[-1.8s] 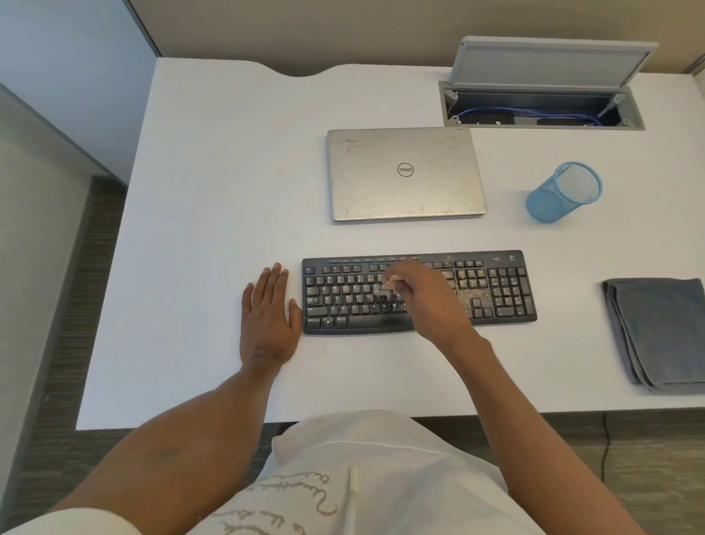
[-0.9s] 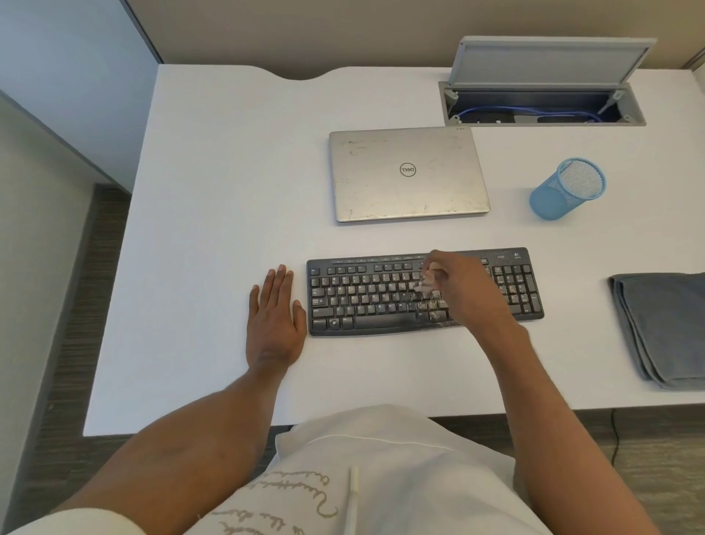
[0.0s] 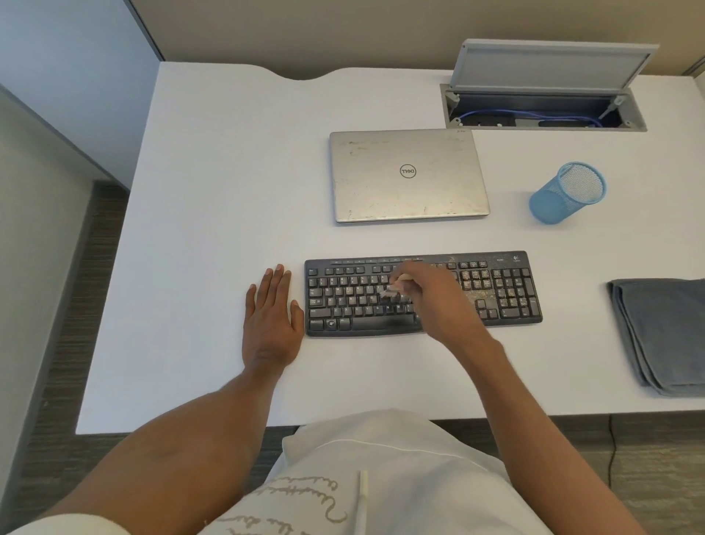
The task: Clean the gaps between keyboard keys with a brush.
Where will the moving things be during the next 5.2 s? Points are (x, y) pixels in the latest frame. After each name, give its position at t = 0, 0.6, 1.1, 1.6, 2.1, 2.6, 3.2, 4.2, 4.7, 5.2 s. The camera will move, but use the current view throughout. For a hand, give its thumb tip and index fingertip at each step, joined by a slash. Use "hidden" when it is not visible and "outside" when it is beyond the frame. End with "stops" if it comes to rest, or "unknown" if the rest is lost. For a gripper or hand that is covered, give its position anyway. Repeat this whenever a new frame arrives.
small wooden-handled brush: (395, 286) (421, 281) (417, 289) (415, 301) (425, 308) (429, 303) (442, 300) (444, 303) (433, 315) (435, 319)
right hand: (409, 279)/(396, 284) (427, 277)/(423, 287) (427, 284)/(424, 294) (424, 292)/(423, 303) (431, 290)/(429, 305) (439, 291)/(435, 304) (452, 291)/(442, 296) (453, 303)/(443, 303) (444, 318)/(437, 311) (444, 324)/(437, 318)

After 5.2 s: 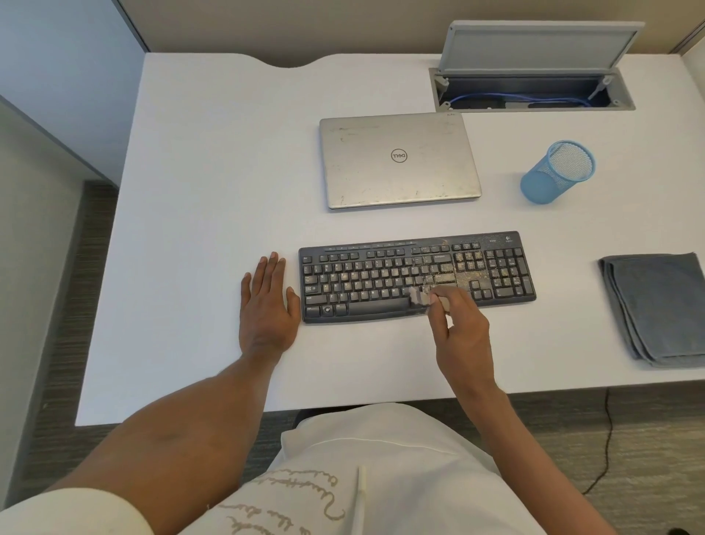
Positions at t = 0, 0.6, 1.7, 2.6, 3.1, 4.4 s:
small wooden-handled brush: (428, 298) (397, 326) (450, 314) (430, 303) (427, 298) (407, 267)
right hand: (437, 303)/(431, 297) (411, 334)/(405, 326) (463, 316)/(458, 308) (446, 297)/(439, 295) (441, 292)/(433, 289) (425, 255)/(414, 259)

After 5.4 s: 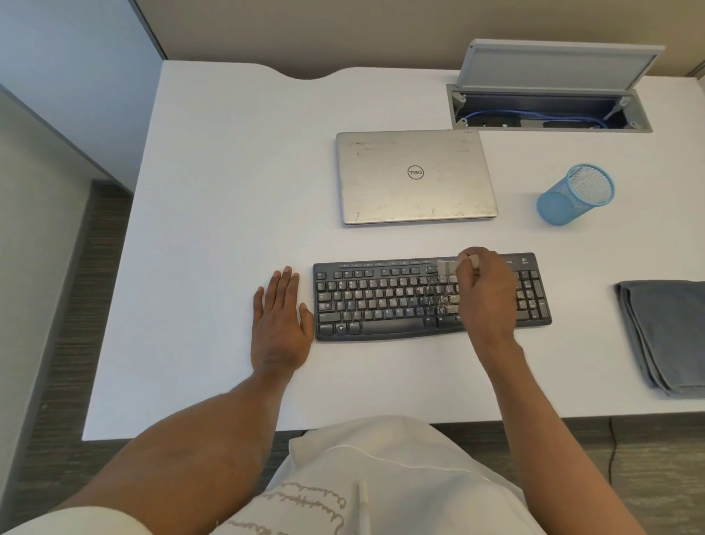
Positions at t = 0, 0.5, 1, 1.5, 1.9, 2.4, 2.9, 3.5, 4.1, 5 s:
small wooden-handled brush: (457, 265) (447, 264) (450, 272) (454, 281) (464, 298) (465, 302) (468, 293) (462, 305) (426, 301) (475, 298)
right hand: (469, 260)/(457, 264) (461, 259)/(448, 267) (463, 267)/(452, 279) (469, 275)/(459, 281) (480, 288)/(469, 297) (475, 292)/(465, 293) (480, 291)/(471, 284) (474, 301)/(465, 295) (439, 299)/(425, 304) (496, 298)/(478, 294)

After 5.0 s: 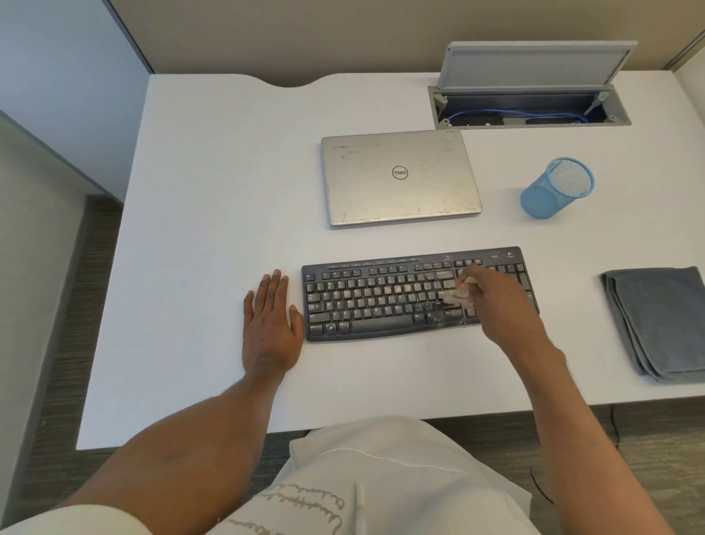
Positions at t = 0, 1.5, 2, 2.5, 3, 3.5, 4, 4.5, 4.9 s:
small wooden-handled brush: (459, 291) (434, 327) (479, 311) (463, 307) (460, 313) (425, 289) (480, 284) (464, 284) (439, 284)
right hand: (480, 291)/(463, 288) (445, 325)/(435, 319) (492, 307)/(482, 302) (473, 305)/(467, 300) (473, 310)/(463, 312) (436, 285)/(425, 292) (490, 278)/(481, 285) (479, 273)/(468, 280) (455, 273)/(443, 275)

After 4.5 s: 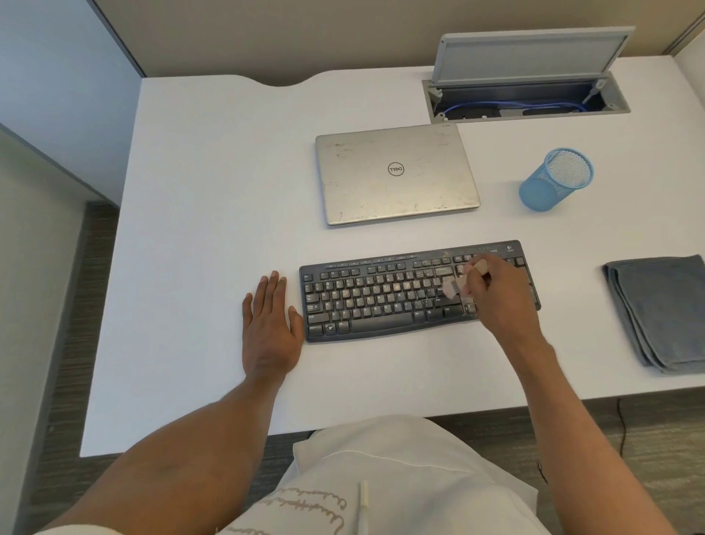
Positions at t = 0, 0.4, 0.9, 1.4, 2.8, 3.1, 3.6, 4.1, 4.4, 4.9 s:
small wooden-handled brush: (463, 280) (438, 281) (434, 272) (463, 260) (442, 274) (443, 262) (444, 266) (448, 276) (444, 278) (408, 262)
right hand: (477, 268)/(467, 276) (453, 270)/(442, 272) (446, 261)/(435, 265) (478, 253)/(465, 260) (452, 260)/(447, 273) (456, 256)/(450, 267) (457, 257)/(451, 271) (455, 260)/(455, 277) (452, 262)/(452, 277) (426, 247)/(414, 258)

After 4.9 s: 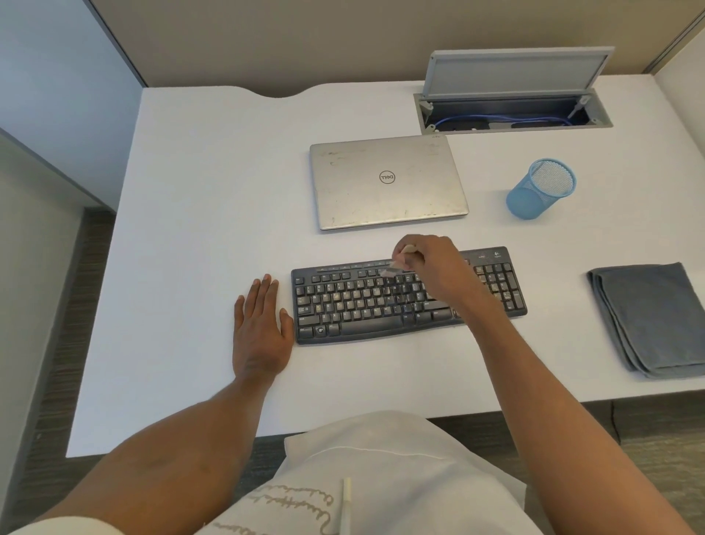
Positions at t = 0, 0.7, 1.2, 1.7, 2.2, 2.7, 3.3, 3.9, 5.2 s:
small wooden-handled brush: (397, 265) (415, 255) (417, 255) (410, 253) (453, 243) (456, 251) (440, 255) (429, 247) (434, 275)
right hand: (414, 250)/(402, 261) (428, 244)/(418, 255) (427, 246)/(421, 254) (422, 243)/(413, 249) (462, 229)/(452, 238) (472, 238)/(462, 246) (453, 246)/(445, 258) (441, 242)/(437, 256) (442, 265)/(440, 276)

